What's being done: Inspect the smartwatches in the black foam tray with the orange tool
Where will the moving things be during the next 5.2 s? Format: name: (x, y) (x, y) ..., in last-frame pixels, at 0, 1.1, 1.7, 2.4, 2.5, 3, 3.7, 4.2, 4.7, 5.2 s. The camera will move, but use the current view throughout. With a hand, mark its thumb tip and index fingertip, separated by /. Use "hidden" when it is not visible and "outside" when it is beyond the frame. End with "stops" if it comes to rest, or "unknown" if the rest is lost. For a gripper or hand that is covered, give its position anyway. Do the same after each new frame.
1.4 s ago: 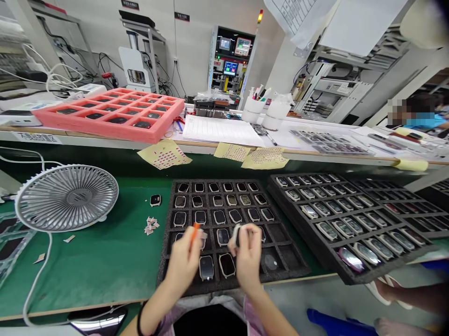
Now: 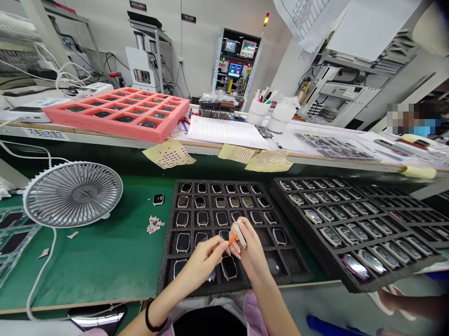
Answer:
orange tool: (232, 240) (215, 240) (222, 242) (230, 245) (232, 245) (232, 246) (217, 242) (148, 227) (178, 238) (210, 245)
silver smartwatch: (239, 235) (228, 242) (261, 232) (262, 238) stops
silver smartwatch: (243, 236) (243, 236) (243, 236) (242, 240) (240, 242) (239, 244) (230, 247) (241, 235) stops
right hand: (237, 222)/(237, 226) (226, 229)/(224, 229) (259, 228)/(255, 229) (241, 231)/(238, 231) (238, 231)/(236, 234) (236, 229)/(233, 235) (226, 232)/(225, 232) (238, 230)/(237, 233) (222, 233)/(219, 231) (219, 230)/(217, 230)

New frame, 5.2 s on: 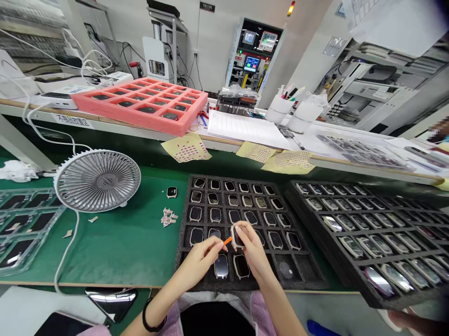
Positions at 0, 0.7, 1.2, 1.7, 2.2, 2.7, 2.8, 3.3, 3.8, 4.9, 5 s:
orange tool: (227, 242) (232, 241) (220, 239) (171, 217) (185, 229) (218, 238) (219, 238) (219, 240) (219, 241) (173, 223) (172, 225)
silver smartwatch: (214, 234) (214, 234) (214, 234) (214, 234) (214, 237) (224, 236) (227, 236) (225, 237) (226, 240) (219, 238) (219, 238)
left hand: (222, 243)/(226, 254) (229, 244)/(231, 259) (230, 239)/(226, 254) (179, 218)/(176, 226) (187, 228)/(190, 231) (216, 241)/(217, 257) (217, 241)/(218, 258) (216, 242)/(217, 259) (218, 241)/(216, 259) (172, 224)/(176, 228) (173, 226)/(177, 231)
right hand: (236, 227)/(233, 228) (238, 224)/(237, 229) (235, 225)/(234, 228) (239, 224)/(237, 226) (210, 238)/(208, 233) (222, 223)/(221, 225) (224, 222)/(223, 227) (224, 223)/(224, 228) (222, 227)/(220, 226) (200, 238)/(195, 232) (196, 238)/(193, 233)

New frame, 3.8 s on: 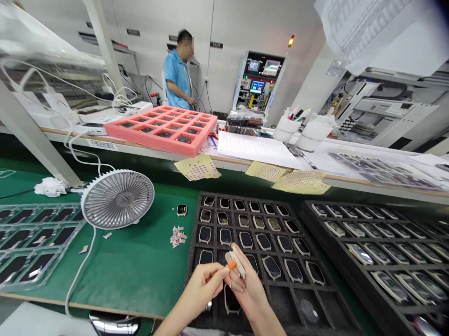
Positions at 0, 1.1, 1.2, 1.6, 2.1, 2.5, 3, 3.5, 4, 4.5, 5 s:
orange tool: (231, 266) (184, 242) (183, 245) (190, 251) (204, 260) (206, 261) (205, 264) (208, 262) (166, 250) (167, 256) (186, 275)
silver smartwatch: (206, 258) (205, 261) (200, 261) (203, 257) (211, 257) (214, 258) (213, 260) (216, 262) (221, 250) (207, 261) (207, 261)
silver smartwatch: (205, 296) (205, 296) (205, 296) (205, 296) (205, 296) (205, 296) (205, 296) (205, 296) (205, 296) (205, 296) (206, 286)
left hand: (231, 267)/(228, 288) (183, 243)/(186, 248) (184, 245)/(187, 251) (187, 254)/(190, 262) (202, 263)/(204, 281) (203, 264)/(208, 282) (203, 266)/(208, 284) (204, 263)/(206, 281) (176, 247)/(168, 263) (176, 251)/(176, 255) (185, 279)/(189, 296)
right hand: (234, 250)/(232, 249) (210, 261)/(205, 254) (206, 260)/(203, 254) (198, 257)/(196, 252) (208, 244)/(210, 247) (211, 242)/(212, 247) (209, 245)/(211, 250) (212, 247)/(214, 251) (219, 247)/(220, 242) (210, 288)/(203, 278) (203, 282)/(200, 276)

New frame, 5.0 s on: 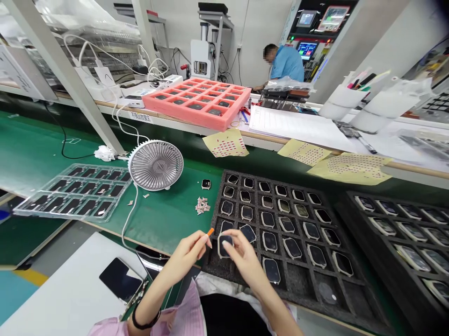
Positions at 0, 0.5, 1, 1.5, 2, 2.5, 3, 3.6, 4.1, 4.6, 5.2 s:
orange tool: (209, 233) (235, 241) (236, 242) (222, 231) (198, 216) (226, 224) (226, 238) (252, 251) (254, 252) (238, 245) (222, 217)
silver smartwatch: (225, 246) (243, 240) (242, 241) (241, 242) (226, 250) stops
silver smartwatch: (247, 264) (247, 264) (247, 264) (247, 264) (247, 264) (246, 262) (257, 251) (260, 249) (260, 251) (257, 252) (252, 261)
left hand: (208, 236)/(210, 250) (230, 243)/(228, 262) (234, 242)/(232, 262) (230, 235)/(227, 252) (206, 216)/(201, 228) (234, 226)/(232, 231) (228, 241)/(231, 246) (249, 252)/(249, 271) (254, 252)/(252, 274) (250, 246)/(236, 257) (223, 219)/(224, 223)
right hand: (223, 242)/(221, 237) (240, 226)/(240, 230) (238, 228)/(238, 233) (238, 229)/(236, 232) (225, 248)/(221, 241) (248, 254)/(244, 247) (256, 244)/(252, 240) (258, 234)/(255, 239) (255, 235)/(251, 241) (261, 243)/(256, 240) (272, 261)/(270, 255)

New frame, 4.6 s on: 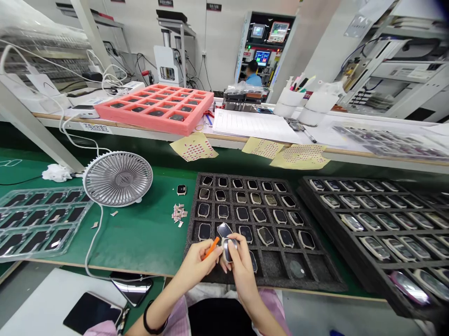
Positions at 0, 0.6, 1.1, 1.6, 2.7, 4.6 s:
orange tool: (212, 247) (197, 222) (228, 232) (245, 243) (230, 245) (187, 208)
silver smartwatch: (229, 250) (227, 260) stops
silver smartwatch: hidden (248, 261) (254, 256) (251, 244) (243, 248) (246, 256)
black foam tray of shiny watches: (379, 236) (379, 236) (379, 236) (379, 236) (379, 236) (417, 223)
left hand: (223, 246)/(212, 260) (197, 224)/(199, 228) (226, 234)/(229, 226) (242, 245)/(240, 264) (240, 243)/(230, 257) (195, 209)/(191, 207)
right hand: (233, 240)/(230, 239) (247, 256)/(245, 250) (247, 247)/(249, 243) (249, 229)/(249, 234) (248, 236)/(245, 239) outside

